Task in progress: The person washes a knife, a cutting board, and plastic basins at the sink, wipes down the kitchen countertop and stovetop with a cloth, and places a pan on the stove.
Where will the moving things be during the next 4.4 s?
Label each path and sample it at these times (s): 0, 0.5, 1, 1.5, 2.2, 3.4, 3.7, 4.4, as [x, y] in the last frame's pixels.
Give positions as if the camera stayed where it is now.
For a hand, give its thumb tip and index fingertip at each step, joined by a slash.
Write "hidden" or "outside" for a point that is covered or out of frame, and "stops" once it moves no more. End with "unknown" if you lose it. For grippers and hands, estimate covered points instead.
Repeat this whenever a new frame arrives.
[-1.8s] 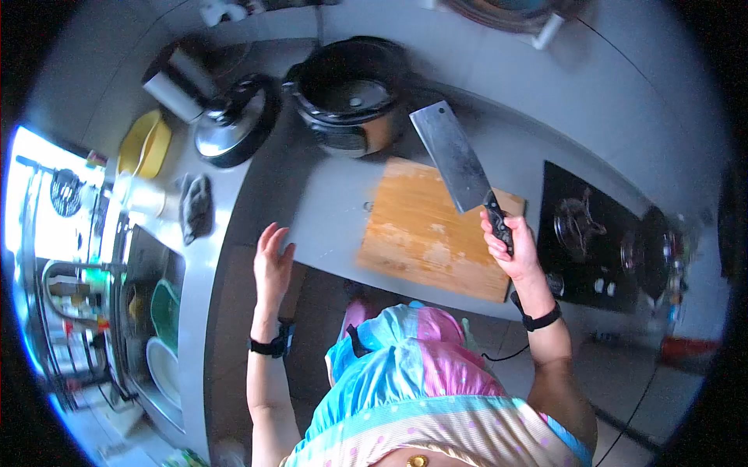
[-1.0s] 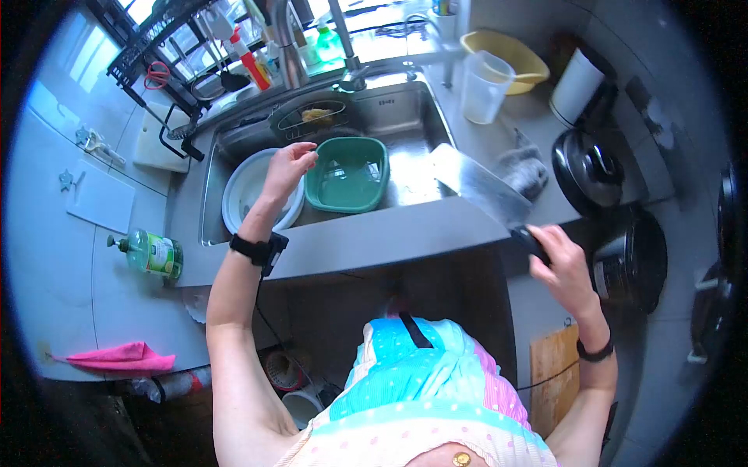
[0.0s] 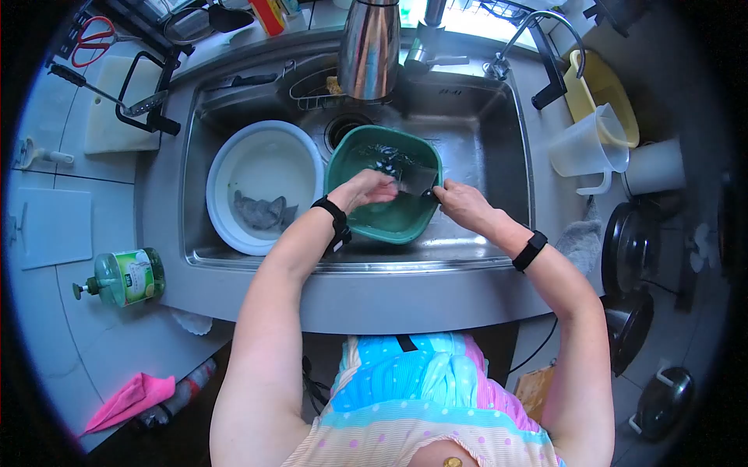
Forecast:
steel cleaver with black handle: [415, 180] [414, 180] [412, 183] [418, 183] [441, 193] [584, 284] hidden hidden
left hand: [389, 179]/[393, 183] [383, 182]/[383, 187] [364, 173]/[362, 175] [384, 166]/[386, 163] [404, 171]/[406, 172] [445, 246]/[439, 233] [448, 255]/[441, 242] [463, 290]/[451, 269]
right hand: [444, 199]/[443, 196] [443, 201]/[443, 197] [448, 178]/[442, 190] [460, 180]/[453, 190] [493, 268]/[508, 223] [599, 286]/[606, 271] unknown

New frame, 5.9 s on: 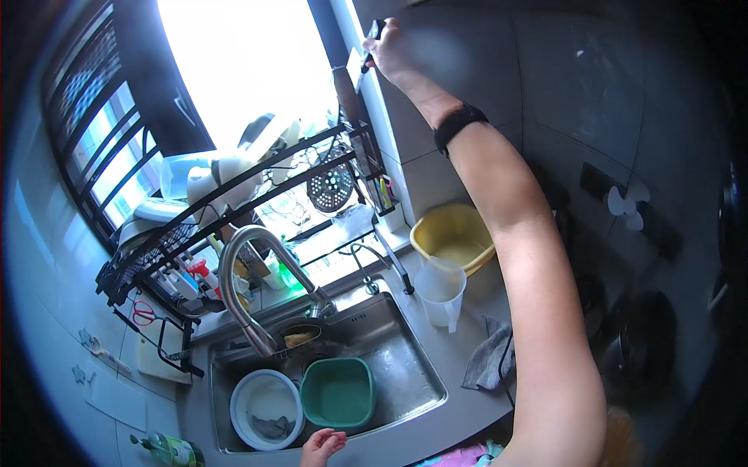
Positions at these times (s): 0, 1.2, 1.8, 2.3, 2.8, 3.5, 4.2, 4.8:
steel cleaver with black handle: [360, 62] [355, 52] [348, 47] [353, 64] [353, 90] hidden hidden hidden
wooden cutting board: [622, 438] [622, 438] [622, 438] [622, 438] [622, 438] [622, 438] [622, 438] [579, 452]
left hand: [334, 438]/[336, 430] [343, 429]/[343, 423] [339, 432]/[338, 425] [346, 429]/[345, 422] [343, 431]/[341, 424] [342, 421]/[344, 417] [326, 398]/[320, 380] [555, 443]/[556, 432]
right hand: [361, 37]/[378, 28] [352, 29]/[368, 18] [341, 15]/[359, 1] [343, 43]/[355, 30] [339, 68]/[343, 76] [375, 92]/[375, 93] [509, 449]/[507, 442] unknown

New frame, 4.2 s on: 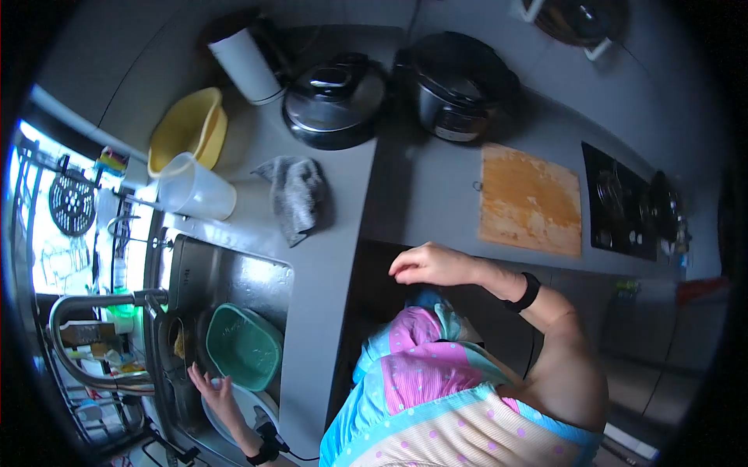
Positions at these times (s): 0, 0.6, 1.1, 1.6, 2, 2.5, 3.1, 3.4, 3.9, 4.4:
wooden cutting board: [531, 201] [533, 201] [554, 193] [572, 194] [572, 240] hidden [210, 462] [181, 462] [161, 457] [164, 464]
chrome faucet lever: hidden hidden hidden hidden hidden [139, 350] [139, 350] [139, 350] [147, 320] [148, 323]
left hand: [221, 378]/[200, 369] [464, 227]/[452, 215] [475, 217]/[472, 212] [484, 238]/[482, 228] [450, 326]/[438, 310] outside outside/[233, 456] [237, 464]/[225, 447] [222, 455]/[213, 436] [221, 456]/[212, 436]
right hand: [402, 278]/[395, 272] [576, 223]/[578, 227] [575, 218]/[571, 227] [597, 219]/[595, 220] [607, 191]/[597, 182] [435, 465]/[420, 447] [238, 325]/[248, 317] [155, 322]/[145, 317] [150, 311]/[153, 307] [177, 358]/[172, 346]

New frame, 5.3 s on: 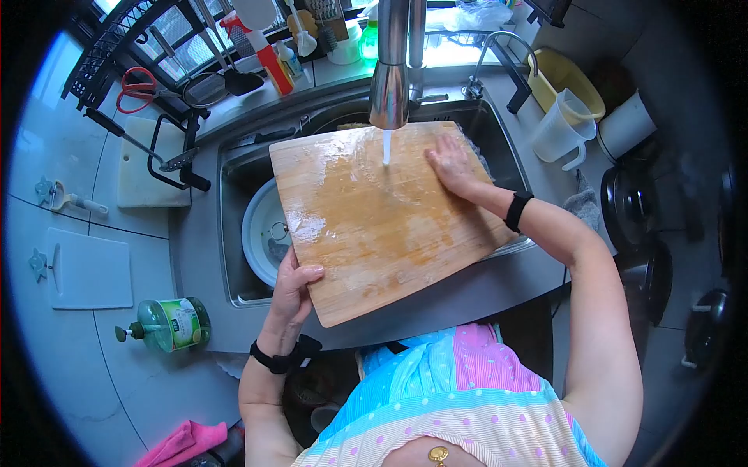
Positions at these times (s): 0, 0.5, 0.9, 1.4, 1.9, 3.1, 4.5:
wooden cutting board: [386, 216] [367, 217] [341, 244] [304, 303] [274, 312] [230, 304] [185, 317]
left hand: [321, 270]/[319, 233] [308, 280]/[303, 241] [278, 320]/[268, 277] [228, 360]/[229, 322] [171, 351]/[188, 332] [102, 301]/[127, 306] [59, 310]/[77, 309]
right hand: [426, 157]/[431, 146] [383, 198]/[374, 180] [433, 101]/[438, 90] [431, 185]/[437, 178] [412, 241]/[413, 247] [370, 248]/[381, 268] [335, 274]/[342, 287]

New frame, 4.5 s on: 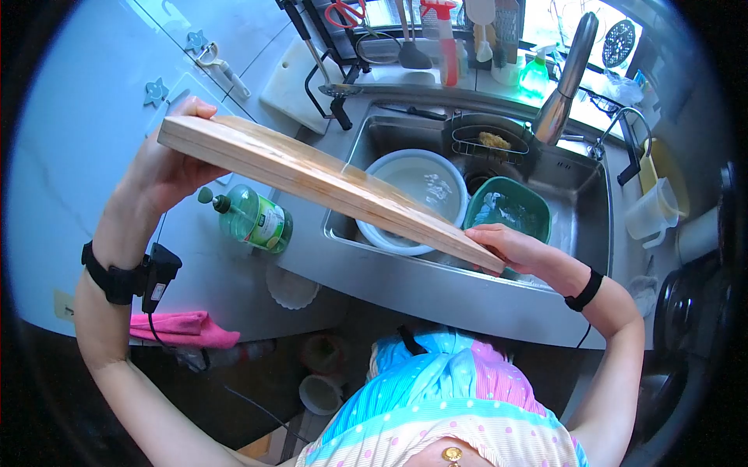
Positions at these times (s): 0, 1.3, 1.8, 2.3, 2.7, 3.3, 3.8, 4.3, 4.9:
wooden cutting board: [341, 187] [330, 181] [328, 185] [309, 181] [301, 176] [245, 112] [237, 79] [265, 60] [282, 56]
left hand: [209, 101]/[221, 121] [222, 105]/[231, 123] [225, 106]/[232, 121] [223, 107]/[228, 121] [224, 108]/[231, 117] [175, 79]/[184, 81] [179, 63]/[191, 53] [226, 37]/[232, 33] [229, 32]/[225, 20]
right hand: [469, 228]/[461, 246] [456, 221]/[449, 239] [448, 227]/[440, 243] [431, 228]/[427, 241] [424, 238]/[420, 242] [336, 210]/[338, 188] [304, 161]/[314, 141] [312, 133]/[322, 117] [323, 137]/[337, 132]

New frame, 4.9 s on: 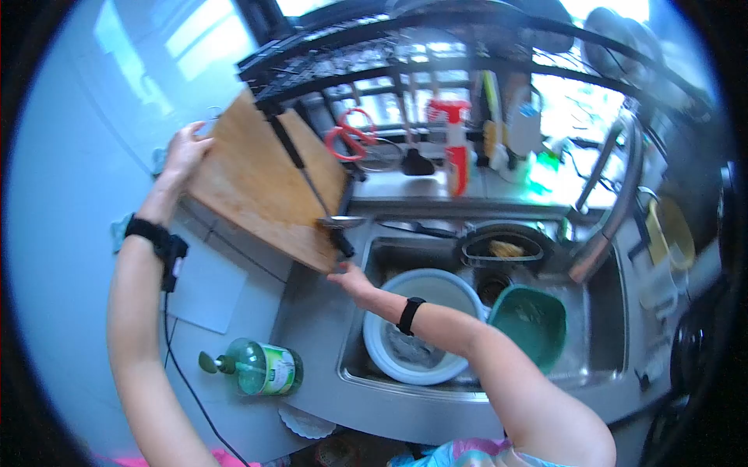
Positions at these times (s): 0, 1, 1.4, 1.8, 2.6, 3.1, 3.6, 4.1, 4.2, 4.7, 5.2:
wooden cutting board: [271, 181] [301, 182] stops
grey wiping cloth: [652, 369] [652, 369] [662, 358] [649, 353] [644, 348] [634, 292] [610, 328] [633, 333] [591, 362] [633, 385] [509, 421]
clear plastic measuring jug: [660, 284] [660, 284] [660, 284] [660, 284] [641, 295] [553, 367] [564, 370] [544, 380] [544, 379] [499, 381] [498, 394]
left hand: [204, 145]/[200, 126] [281, 261]/[277, 231] [612, 375]/[609, 354] [679, 329]/[660, 309] [647, 339]/[643, 335] [553, 421]/[554, 415] [558, 419]/[565, 399] [538, 429]/[545, 410] [536, 428]/[543, 409] [494, 438]/[493, 425] [490, 447]/[494, 430]
right hand: [328, 277]/[341, 265] [641, 378]/[645, 367] [671, 365]/[675, 355] [650, 363]/[658, 351] [644, 359]/[658, 337] [634, 304]/[644, 281] [628, 317]/[623, 307] [642, 321]/[639, 321] [607, 353]/[605, 345] [637, 386]/[644, 377] [516, 430]/[515, 415]

